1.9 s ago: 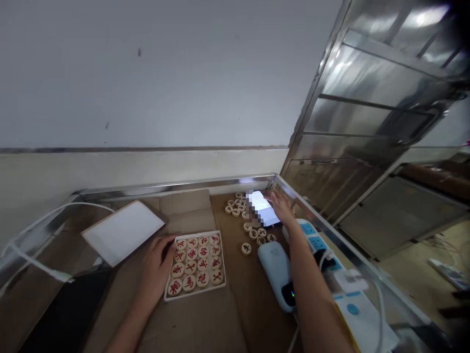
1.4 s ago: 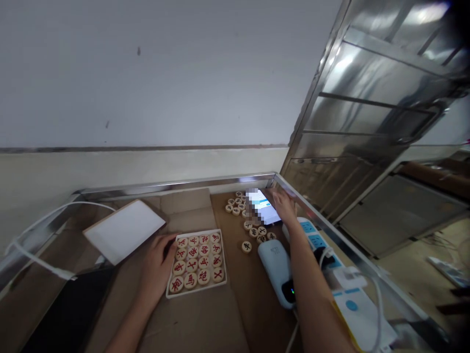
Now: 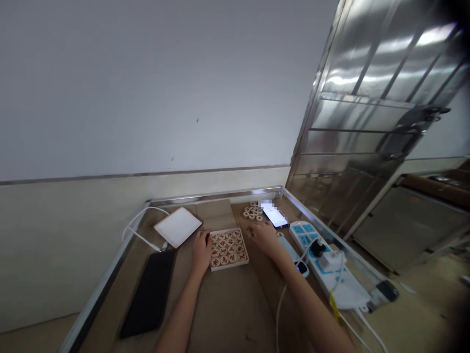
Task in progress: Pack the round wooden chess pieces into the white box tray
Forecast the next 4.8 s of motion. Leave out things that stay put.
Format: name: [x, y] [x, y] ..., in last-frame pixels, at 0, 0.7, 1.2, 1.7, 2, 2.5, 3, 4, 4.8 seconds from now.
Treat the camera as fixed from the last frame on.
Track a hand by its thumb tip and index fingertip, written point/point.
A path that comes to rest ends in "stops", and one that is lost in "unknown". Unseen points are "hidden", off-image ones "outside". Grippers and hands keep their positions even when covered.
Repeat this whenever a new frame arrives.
round wooden chess piece: [250, 233] hidden hidden [225, 235] [220, 235] [215, 236] stops
left hand: [209, 237]/[213, 233] [212, 234]/[214, 233] [212, 235]/[214, 233] [213, 235]/[214, 233] [213, 234]/[215, 233] [220, 238]/[218, 231] stops
right hand: [251, 234]/[248, 232] [236, 220]/[232, 216] [244, 221]/[241, 218] [223, 242]/[220, 235] [222, 242]/[218, 234] [258, 215]/[255, 208] [271, 209]/[278, 205] [266, 214]/[277, 207] [248, 221]/[251, 217]

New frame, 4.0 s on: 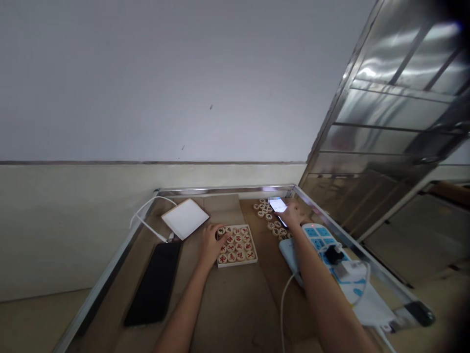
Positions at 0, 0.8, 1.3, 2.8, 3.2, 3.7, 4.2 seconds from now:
round wooden chess piece: hidden [257, 217] [231, 230] stops
round wooden chess piece: hidden hidden hidden hidden hidden [269, 221] [225, 239]
left hand: [227, 233]/[226, 227] [228, 234]/[225, 228] [228, 235]/[226, 228] [217, 231]/[222, 226] [214, 229]/[216, 229] [219, 238]/[218, 243] [218, 239]/[220, 241]
right hand: [276, 212]/[288, 206] [257, 218]/[260, 215] [237, 235]/[240, 228] [248, 232]/[245, 227] [246, 232]/[246, 229] [270, 224]/[267, 226] [228, 244]/[223, 237]

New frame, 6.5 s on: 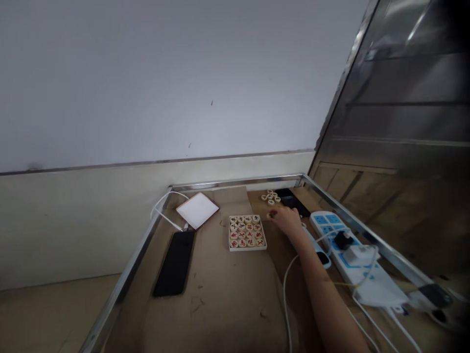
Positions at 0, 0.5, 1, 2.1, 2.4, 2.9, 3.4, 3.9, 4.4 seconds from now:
white box tray: [247, 232] [247, 232] [247, 232] [239, 220] stops
round wooden chess piece: [269, 216] [253, 223] [243, 215] stops
round wooden chess piece: hidden hidden [271, 201] [248, 213] stops
round wooden chess piece: hidden hidden hidden hidden hidden [272, 199] [272, 205] [230, 223] [229, 222]
round wooden chess piece: hidden hidden hidden hidden hidden hidden hidden [289, 223] [271, 222]
right hand: [271, 218]/[272, 217] [249, 228]/[250, 223] [269, 209]/[266, 200] [250, 215]/[249, 211] [251, 215]/[250, 211] [272, 208]/[271, 198] [272, 209]/[268, 207] [232, 227]/[225, 220] [284, 210]/[281, 210]

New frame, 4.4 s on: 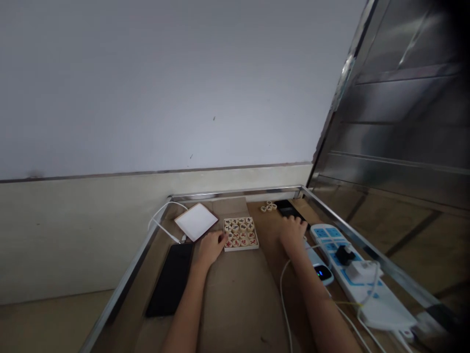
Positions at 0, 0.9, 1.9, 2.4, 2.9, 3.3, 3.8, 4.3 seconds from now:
round wooden chess piece: [271, 235] [240, 233] [235, 235] stops
round wooden chess piece: hidden [286, 238] [253, 224] [243, 234] stops
round wooden chess piece: hidden [301, 237] [301, 237] [301, 237] [278, 231] [261, 228] [252, 232] [251, 234]
right hand: [284, 223]/[281, 223] [240, 237]/[237, 233] [252, 230]/[252, 225] [244, 236]/[243, 236] unknown

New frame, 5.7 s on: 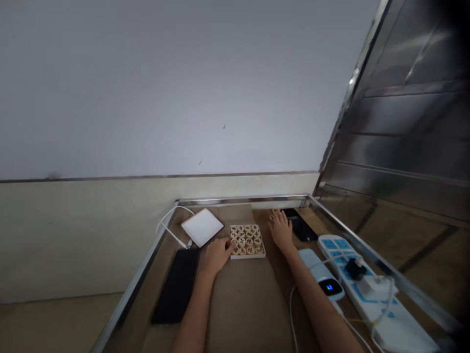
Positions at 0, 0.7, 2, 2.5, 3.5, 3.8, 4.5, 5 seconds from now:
round wooden chess piece: [272, 218] [256, 234] [243, 250] stops
round wooden chess piece: [280, 215] [280, 215] [274, 218] [265, 235] [253, 248] stops
round wooden chess piece: [275, 211] [275, 211] [275, 211] [275, 211] [275, 211] [275, 211] [273, 212] [271, 224]
right hand: [269, 222]/[269, 213] [256, 240]/[254, 232] [276, 227]/[271, 222] [265, 237]/[261, 234] [254, 254]/[254, 248] [251, 255]/[252, 252] [268, 221]/[265, 212] [269, 229]/[268, 224]

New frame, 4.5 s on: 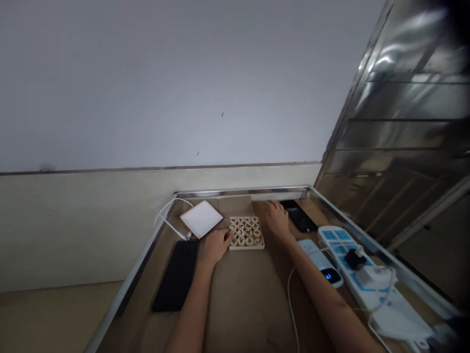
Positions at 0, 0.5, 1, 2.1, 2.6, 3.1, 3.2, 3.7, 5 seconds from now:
printed box lid with white inside: [202, 219] [202, 219] [202, 219] [211, 212] [253, 220] [244, 229] [244, 227] [243, 221] [246, 232]
round wooden chess piece: [272, 204] [270, 217] [258, 241] [261, 244] hidden hidden hidden hidden hidden
left hand: [234, 232]/[229, 240] [233, 232]/[230, 238] [233, 231]/[229, 238] [213, 226]/[215, 221] [237, 216]/[234, 208] [234, 227]/[231, 213] [234, 227]/[231, 214] [236, 222]/[234, 214] [237, 223]/[234, 219]
right hand: [267, 213]/[264, 205] [268, 221]/[268, 217] [258, 243]/[256, 238] [266, 236]/[259, 234] [273, 230]/[274, 212] [256, 239]/[256, 222] [254, 233]/[255, 219] [250, 221]/[253, 210] [255, 221]/[257, 215]

